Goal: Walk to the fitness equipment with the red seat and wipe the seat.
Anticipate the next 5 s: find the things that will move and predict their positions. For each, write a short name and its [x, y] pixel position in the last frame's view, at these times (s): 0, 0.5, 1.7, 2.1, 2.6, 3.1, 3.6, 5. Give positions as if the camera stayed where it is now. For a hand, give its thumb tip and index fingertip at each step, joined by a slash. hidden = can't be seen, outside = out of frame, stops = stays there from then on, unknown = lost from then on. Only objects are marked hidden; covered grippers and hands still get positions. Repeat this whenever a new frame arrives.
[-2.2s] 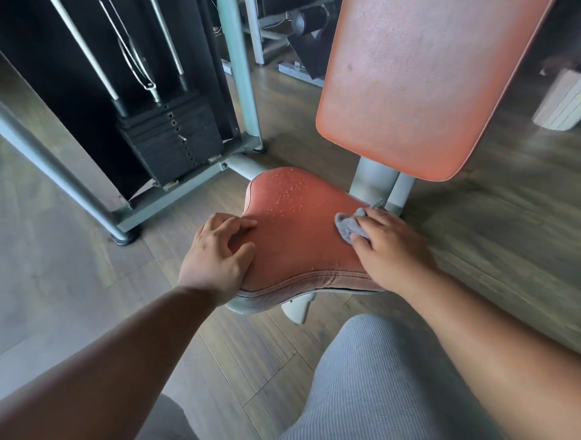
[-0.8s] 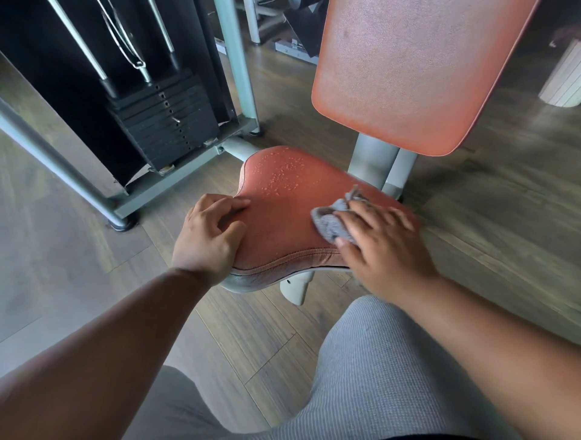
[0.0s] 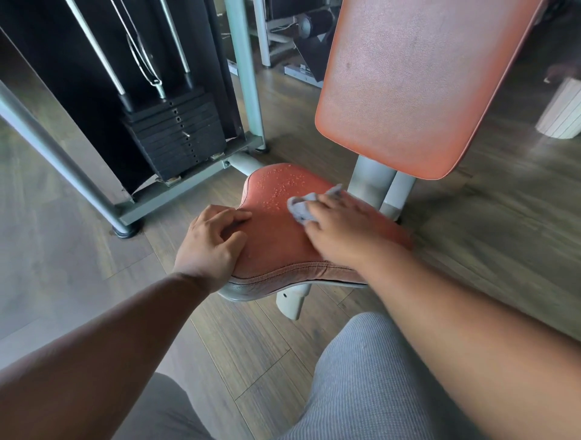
small grey cloth: [307, 207] [314, 195] [302, 195] [253, 189] [281, 192] [270, 211] [299, 223] [245, 249]
left hand: [240, 234]/[252, 216] [240, 234]/[253, 216] [237, 232]/[251, 214] [235, 233]/[251, 215] [236, 233]/[251, 215] [237, 234]/[232, 191] [329, 213]/[304, 201] [281, 245]/[252, 203]
right hand: [305, 221]/[303, 208] [316, 204]/[309, 194] [310, 194]/[299, 181] [263, 191]/[249, 184] [293, 194]/[280, 180] [274, 208]/[256, 182] [333, 210]/[322, 196] [342, 211]/[325, 193]

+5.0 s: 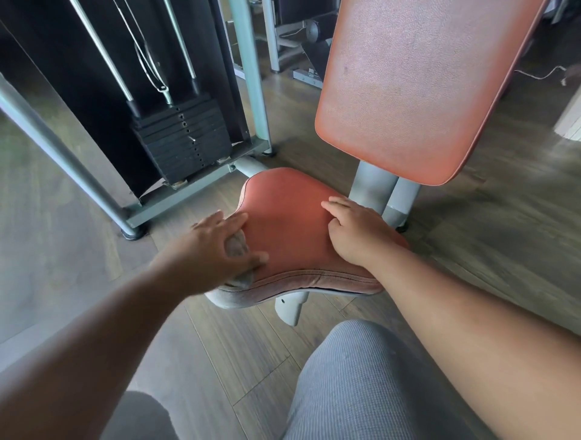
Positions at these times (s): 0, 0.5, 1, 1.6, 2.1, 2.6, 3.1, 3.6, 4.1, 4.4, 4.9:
small grey cloth: [237, 254] [235, 255] [279, 203] [248, 238] [252, 247] [274, 252] [294, 216] [293, 186] [273, 179] [260, 179] [285, 173]
left hand: [272, 251]/[247, 207] [271, 256]/[244, 212] [296, 187]/[264, 185] [272, 230]/[253, 197] [320, 294]/[327, 212] [260, 220]/[267, 210] [252, 223]/[258, 210] [253, 225]/[256, 212] [249, 225]/[253, 215] [246, 226]/[251, 219] [243, 227]/[249, 223]
right hand: [338, 216]/[322, 198] [338, 216]/[323, 198] [335, 216]/[322, 204] [334, 216]/[322, 201] [335, 215]/[323, 203] [265, 250]/[266, 228] [284, 209]/[294, 194] [280, 182]/[290, 181] [265, 175]/[272, 184] [252, 172]/[252, 177] [280, 167]/[284, 174]

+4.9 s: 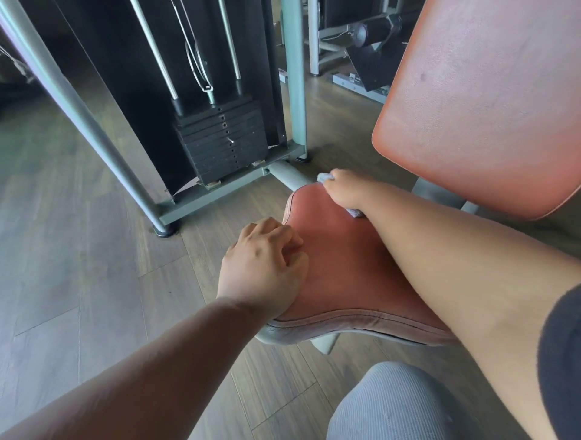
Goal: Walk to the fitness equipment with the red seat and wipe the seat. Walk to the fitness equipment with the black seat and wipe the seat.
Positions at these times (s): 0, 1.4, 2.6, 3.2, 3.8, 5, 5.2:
small grey cloth: [334, 188] [370, 264] [391, 358] hidden hidden outside outside
left hand: [294, 251]/[298, 246] [307, 257]/[301, 247] [239, 319]/[238, 291] unknown
right hand: [330, 181]/[332, 188] [375, 264]/[364, 237] [388, 300]/[368, 288] unknown

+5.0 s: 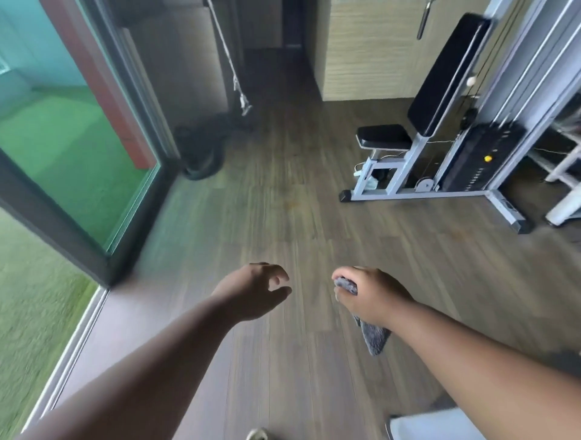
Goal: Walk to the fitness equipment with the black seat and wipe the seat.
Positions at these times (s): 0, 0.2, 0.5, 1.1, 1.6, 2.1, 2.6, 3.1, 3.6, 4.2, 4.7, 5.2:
small grey cloth: [366, 319] [367, 259] [393, 199] [414, 134] [417, 106] [413, 120] [405, 130] [401, 138] [389, 132] [383, 134] [383, 134] [395, 135]
left hand: [290, 287]/[287, 281] [309, 226]/[308, 223] [345, 169]/[343, 168] [376, 123]/[374, 124] [390, 100]/[390, 102] [378, 116]/[377, 118] [375, 128]/[374, 127] [375, 133]/[375, 132] stops
right hand: [337, 285]/[335, 280] [348, 230]/[348, 229] [379, 176]/[379, 176] [405, 118]/[404, 119] [412, 97]/[411, 98] [406, 113]/[404, 116] [404, 123]/[402, 122] [403, 129]/[403, 130] [387, 135]/[384, 135] [383, 137]/[379, 138] [387, 135]/[383, 135] [394, 134]/[390, 135]

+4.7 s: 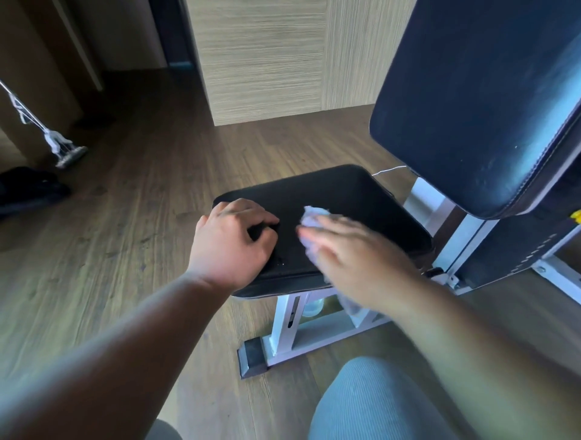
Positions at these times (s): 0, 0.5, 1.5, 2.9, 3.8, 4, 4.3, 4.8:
small grey cloth: [315, 230] [363, 225] [354, 207] [351, 209] [322, 216] [298, 235] [325, 235] [302, 228]
left hand: [265, 225]/[278, 219] [267, 226]/[279, 220] [273, 228]/[276, 217] [274, 229]/[277, 219] [373, 270]/[340, 197] [343, 287]/[316, 205] [358, 290]/[343, 214] [348, 289]/[324, 215]
right hand: [332, 236]/[312, 229] [362, 224]/[341, 223] [345, 207]/[327, 206] [351, 206]/[352, 217] [379, 205]/[364, 201] [378, 207]/[366, 207] stops

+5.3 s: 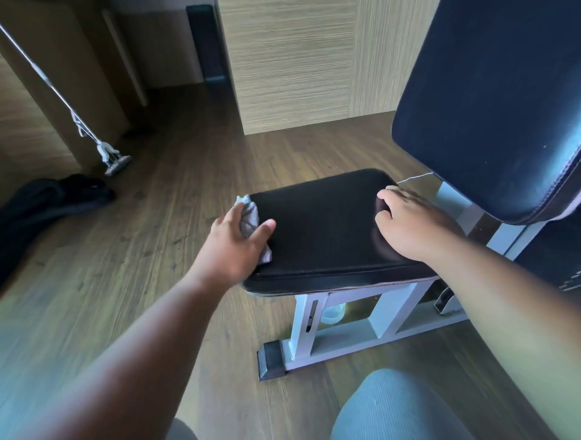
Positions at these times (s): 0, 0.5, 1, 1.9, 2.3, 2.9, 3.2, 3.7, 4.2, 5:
small grey cloth: [251, 225] [253, 209] [285, 196] [320, 191] [326, 193] [354, 186] [261, 205] [332, 184] [268, 215] [263, 237]
left hand: [273, 219]/[248, 201] [285, 222]/[257, 204] [301, 190]/[288, 187] [352, 197]/[343, 176] [354, 198]/[348, 183] [361, 167]/[350, 178] [277, 179]/[261, 199] [358, 182]/[347, 176] [318, 240]/[291, 212] [301, 288]/[272, 228]
right hand: [389, 210]/[385, 211] [387, 210]/[383, 213] [386, 208]/[386, 215] [384, 210]/[389, 190] [383, 214]/[400, 193] [384, 220]/[397, 197] [384, 213]/[397, 195] [386, 221]/[398, 194] [386, 219]/[398, 193] [398, 218]/[397, 194]

